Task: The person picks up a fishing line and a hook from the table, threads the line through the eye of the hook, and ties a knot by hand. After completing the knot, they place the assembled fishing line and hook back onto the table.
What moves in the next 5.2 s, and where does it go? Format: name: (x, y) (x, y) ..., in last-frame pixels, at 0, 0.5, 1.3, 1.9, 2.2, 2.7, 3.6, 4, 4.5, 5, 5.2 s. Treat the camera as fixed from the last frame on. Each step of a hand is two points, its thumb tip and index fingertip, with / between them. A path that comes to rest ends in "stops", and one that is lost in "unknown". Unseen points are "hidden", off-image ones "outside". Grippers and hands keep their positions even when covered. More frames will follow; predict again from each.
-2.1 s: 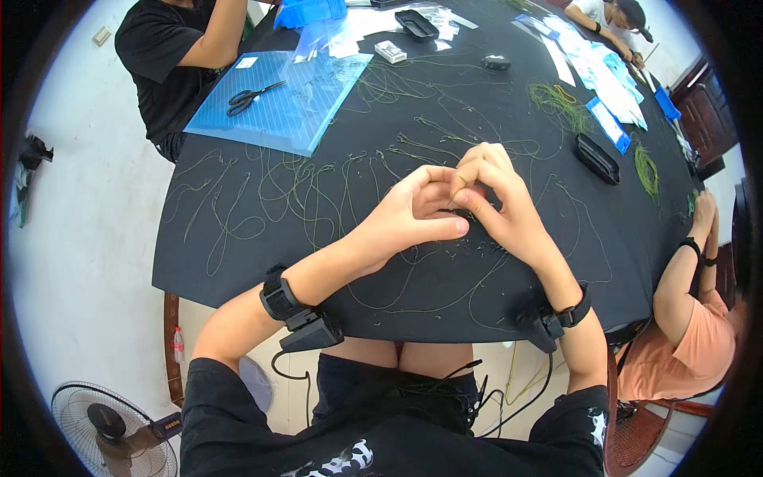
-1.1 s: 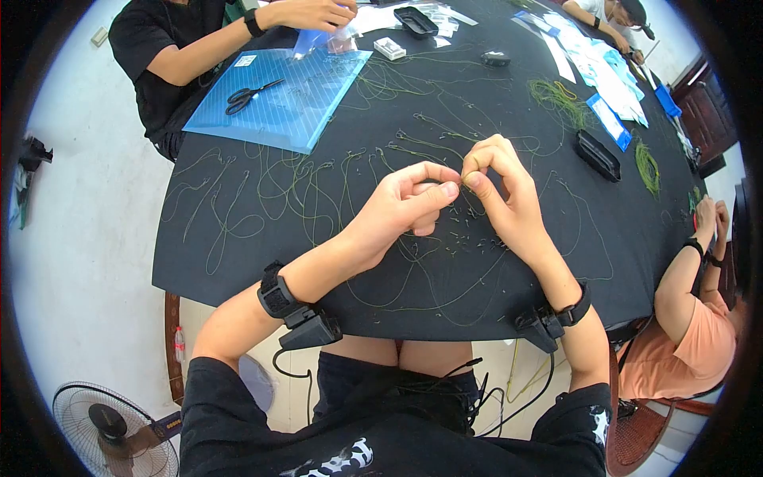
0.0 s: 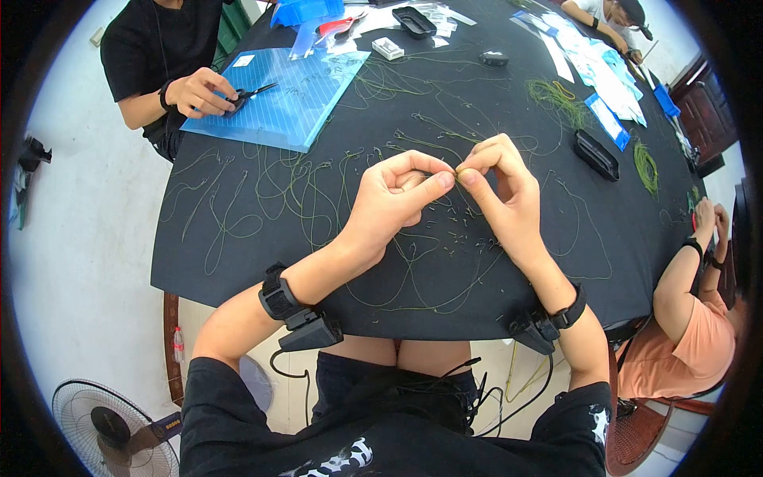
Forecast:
small metal fishing hook: (457, 175) (452, 175) (436, 163) (431, 158) (431, 159) (439, 170) (447, 198) (448, 190) (458, 226) stops
left hand: (452, 179)/(448, 175) (442, 179)/(439, 176) (432, 164)/(427, 162) (423, 157)/(420, 152) (423, 157)/(422, 154) (433, 171)/(430, 167) (442, 196)/(440, 197) (440, 189)/(437, 178) (441, 227)/(439, 224) stops
right hand: (458, 175)/(463, 169) (465, 172)/(452, 161) (466, 185)/(456, 203) (474, 214)/(425, 207) (529, 174)/(485, 145) (538, 140)/(523, 108) (542, 132)/(536, 90) (517, 175)/(491, 104) (495, 224)/(451, 145) (490, 230)/(444, 160) (487, 228)/(443, 168)

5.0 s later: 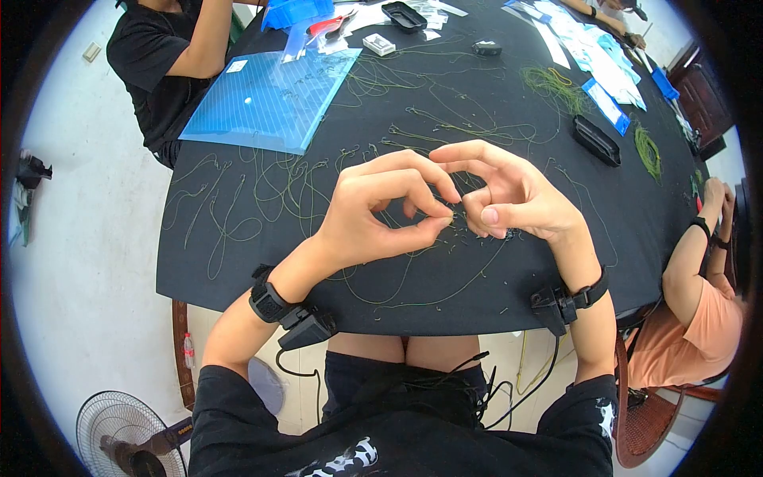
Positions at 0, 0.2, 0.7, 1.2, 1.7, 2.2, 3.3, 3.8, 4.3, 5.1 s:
small metal fishing hook: (455, 217) (454, 217) (445, 188) (429, 165) (432, 165) (440, 175) stops
left hand: (438, 222)/(434, 217) (435, 219)/(431, 217) (430, 198)/(423, 194) (422, 164)/(415, 165) (423, 167)/(420, 164) (432, 173)/(430, 171) (432, 165)/(430, 173) (431, 162)/(432, 168) (436, 170)/(434, 174) (435, 175)/(432, 176)
right hand: (486, 220)/(437, 151) (483, 218)/(437, 160) (454, 188)/(452, 190) (436, 202)/(436, 198) (446, 184)/(444, 185) (450, 179)/(445, 179) (450, 176)/(434, 184) (456, 168)/(437, 181) (454, 167)/(441, 184) (455, 170)/(444, 187)

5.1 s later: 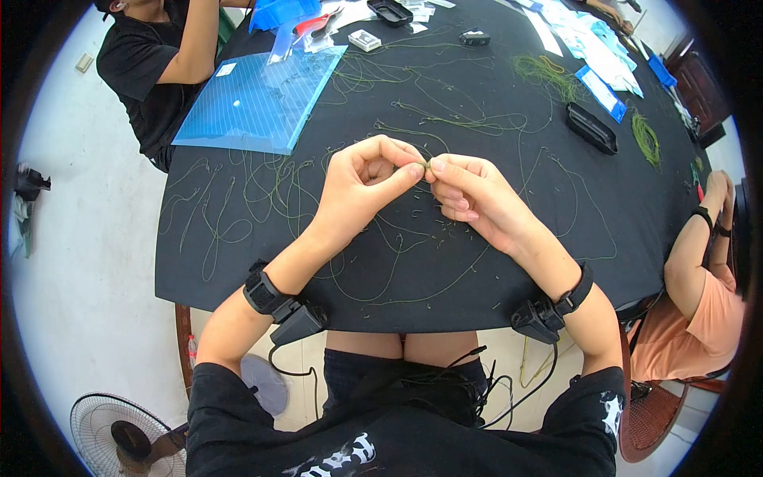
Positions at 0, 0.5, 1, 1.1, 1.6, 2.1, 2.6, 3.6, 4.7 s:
small metal fishing hook: (427, 166) (425, 166) (424, 161) (423, 160) (426, 163) (423, 162) (415, 156) (415, 171) (423, 178)
left hand: (416, 170)/(413, 171) (415, 168)/(414, 165) (411, 163)/(410, 161) (411, 162)/(410, 160) (416, 166)/(414, 163) (415, 161)/(415, 161) (403, 155)/(405, 161) (404, 175)/(394, 171) (409, 183)/(406, 176)
right hand: (436, 163)/(426, 181) (432, 162)/(428, 175) (432, 171)/(434, 169) (432, 170)/(434, 167) (431, 168)/(431, 163) (422, 181)/(416, 187) (446, 155)/(431, 172) (431, 175)/(428, 178) (445, 177)/(442, 179)

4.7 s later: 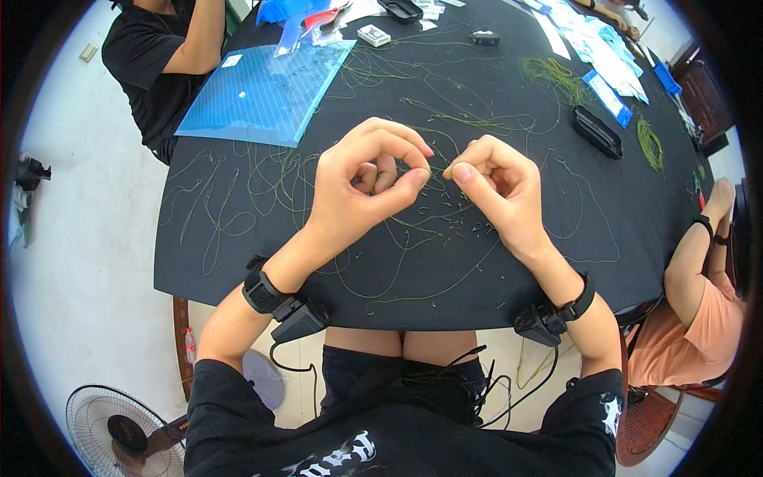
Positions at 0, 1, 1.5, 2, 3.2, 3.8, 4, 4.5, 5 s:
small metal fishing hook: (433, 173) (437, 184) (427, 167) (428, 166) (425, 161) (444, 192) (435, 176) (427, 165) (430, 167)
left hand: (419, 177)/(416, 171) (420, 190)/(418, 184) (412, 170)/(409, 164) (412, 173)/(413, 166) (410, 166)/(413, 159) (426, 192)/(429, 185) (421, 179)/(422, 172) (414, 167)/(414, 162) (420, 172)/(418, 168)
right hand: (455, 173)/(452, 175) (451, 183)/(454, 187) (425, 203)/(435, 205) (438, 202)/(446, 201) (425, 200)/(426, 202) (447, 167)/(447, 173) (438, 175)/(441, 179) (426, 198)/(432, 194) (431, 202)/(440, 194)

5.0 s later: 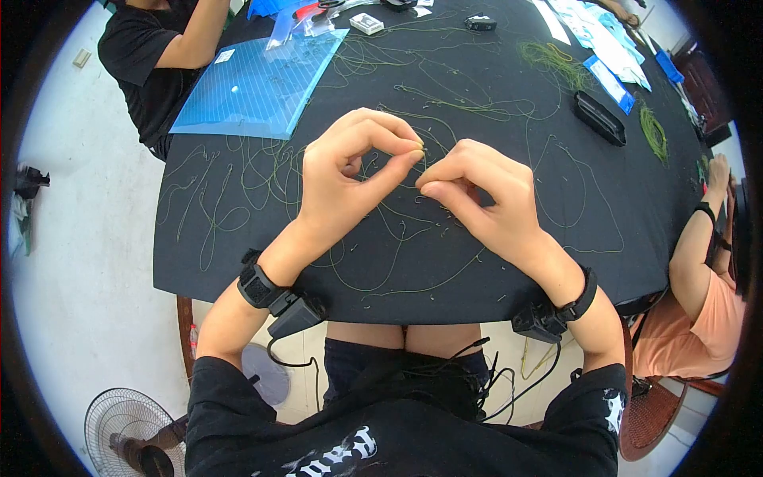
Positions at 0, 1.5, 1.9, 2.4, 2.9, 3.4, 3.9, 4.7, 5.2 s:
small metal fishing hook: (424, 153) (419, 146) (432, 164) (437, 174) (426, 152) (429, 166) (434, 176) (425, 161) (442, 187)
left hand: (413, 157)/(411, 153) (408, 149)/(404, 146) (419, 165)/(415, 162) (425, 175)/(419, 175) (414, 150)/(411, 149) (416, 168)/(415, 168) (422, 173)/(417, 172) (409, 158)/(407, 160) (427, 183)/(420, 182)
right hand: (425, 189)/(435, 180) (423, 186)/(430, 182) (441, 154)/(443, 159) (432, 162)/(432, 170) (417, 188)/(419, 193) (438, 164)/(434, 178) (423, 181)/(415, 197) (424, 188)/(422, 201) (445, 155)/(440, 169)

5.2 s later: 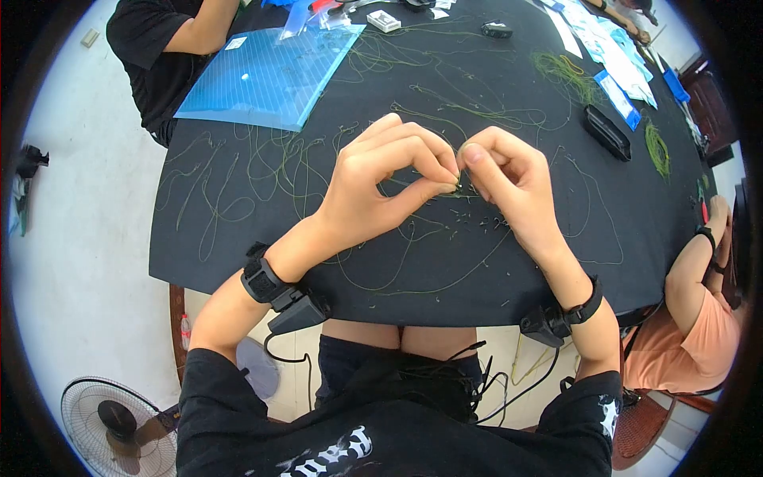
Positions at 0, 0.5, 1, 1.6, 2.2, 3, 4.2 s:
small metal fishing hook: (459, 187) (443, 159) (443, 162) (456, 175) (444, 171) (388, 107) (446, 176)
left hand: (444, 182)/(438, 180) (430, 158)/(426, 157) (429, 157)/(429, 156) (440, 174)/(438, 169) (440, 155)/(444, 158) (378, 95)/(396, 105) (434, 179)/(436, 172)
right hand: (464, 156)/(457, 169) (430, 201)/(425, 210) (439, 193)/(432, 201) (463, 144)/(456, 168) (440, 172)/(431, 193) (463, 144)/(450, 155) (493, 128)/(497, 89)

